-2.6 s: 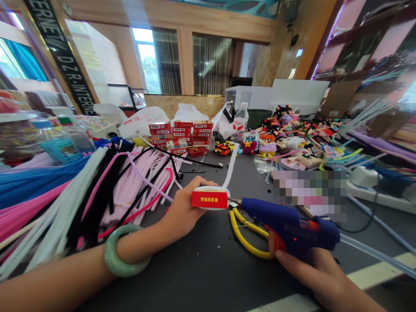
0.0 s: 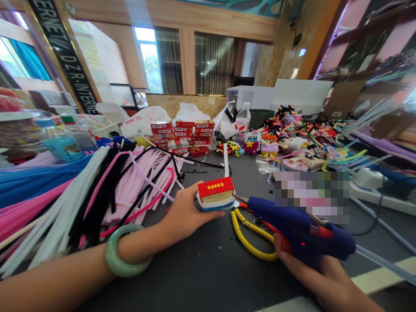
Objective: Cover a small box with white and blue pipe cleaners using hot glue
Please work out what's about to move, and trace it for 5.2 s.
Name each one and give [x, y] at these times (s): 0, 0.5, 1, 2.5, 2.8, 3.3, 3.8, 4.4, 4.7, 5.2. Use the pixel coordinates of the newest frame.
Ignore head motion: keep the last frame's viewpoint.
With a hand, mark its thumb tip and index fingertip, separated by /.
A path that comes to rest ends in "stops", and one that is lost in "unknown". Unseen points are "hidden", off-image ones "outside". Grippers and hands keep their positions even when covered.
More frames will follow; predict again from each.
small red box wrapped in white and blue pipe cleaners: [216, 193] [217, 193] [218, 194] [220, 196] [221, 196] [221, 197] [223, 198] [224, 199] stops
dark blue hot glue gun: [302, 231] [302, 233] [301, 233] [296, 236] [296, 237] [296, 238] [297, 240] [293, 244] [293, 244] [291, 250]
left hand: [226, 216]/[221, 194] [227, 216]/[222, 192] [227, 216]/[222, 191] [229, 219]/[223, 193] [228, 219]/[224, 193] [229, 220]/[224, 194] [229, 220]/[223, 196] [230, 222]/[223, 199] stops
right hand: [276, 250]/[270, 252] [275, 250]/[269, 255] [275, 250]/[267, 256] [274, 255]/[266, 261] [273, 256]/[268, 265] [273, 254]/[269, 257] [273, 255]/[270, 252] [270, 259]/[266, 251] [271, 259]/[262, 249] [263, 262]/[258, 258]

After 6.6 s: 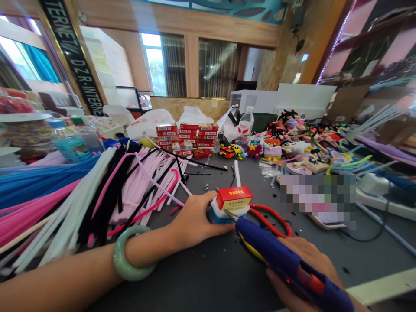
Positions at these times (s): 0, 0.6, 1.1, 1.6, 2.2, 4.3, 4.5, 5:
right hand: [274, 264]/[269, 256] [273, 260]/[266, 254] [271, 262]/[265, 248] [272, 262]/[269, 251] [272, 261]/[270, 262] unknown

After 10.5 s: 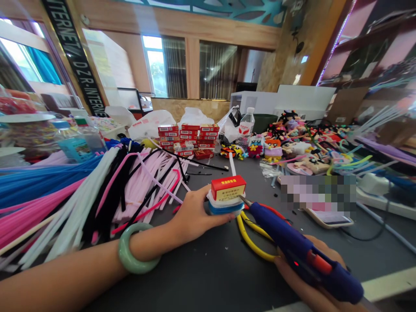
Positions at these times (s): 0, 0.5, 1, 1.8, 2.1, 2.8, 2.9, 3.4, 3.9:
right hand: [274, 252]/[276, 249] [274, 251]/[273, 248] [274, 255]/[270, 245] [275, 253]/[271, 253] [272, 253]/[270, 249] [274, 251]/[269, 245] [273, 251]/[269, 244] [272, 252]/[270, 244] [275, 252]/[274, 249]

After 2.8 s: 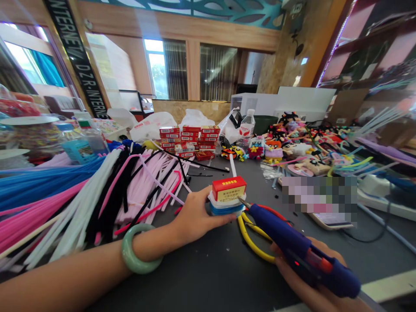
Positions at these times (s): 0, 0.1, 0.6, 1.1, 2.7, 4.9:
small red box wrapped in white and blue pipe cleaners: [228, 195] [228, 195] [228, 195] [229, 195] [231, 196] [234, 203]
left hand: [238, 218]/[231, 194] [238, 218]/[231, 193] [238, 219]/[232, 193] [237, 218]/[232, 193] [239, 222]/[234, 193] [240, 226]/[234, 201]
right hand: [275, 252]/[271, 247] [275, 252]/[271, 245] [273, 253]/[271, 246] [276, 254]/[275, 251] [273, 251]/[282, 250] unknown

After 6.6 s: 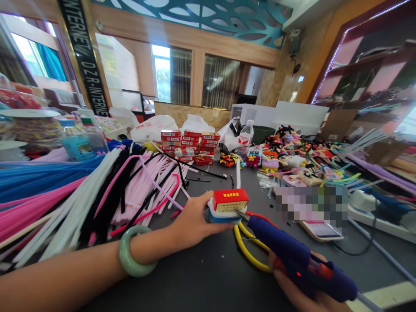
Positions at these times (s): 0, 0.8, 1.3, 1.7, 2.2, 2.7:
small red box wrapped in white and blue pipe cleaners: [229, 205] [220, 204] [216, 214] [219, 223] [216, 218] [214, 191]
dark blue hot glue gun: [298, 257] [302, 248] [306, 252] [304, 256] [303, 254] [309, 233]
left hand: [235, 228]/[230, 204] [232, 221]/[224, 209] [231, 220]/[225, 205] [227, 225]/[225, 210] [226, 218]/[222, 204] [227, 209]/[219, 191]
right hand: [272, 266]/[267, 269] [278, 271]/[270, 275] [281, 274]/[271, 280] [281, 272]/[273, 274] [276, 279]/[268, 278] [283, 251]/[273, 242]

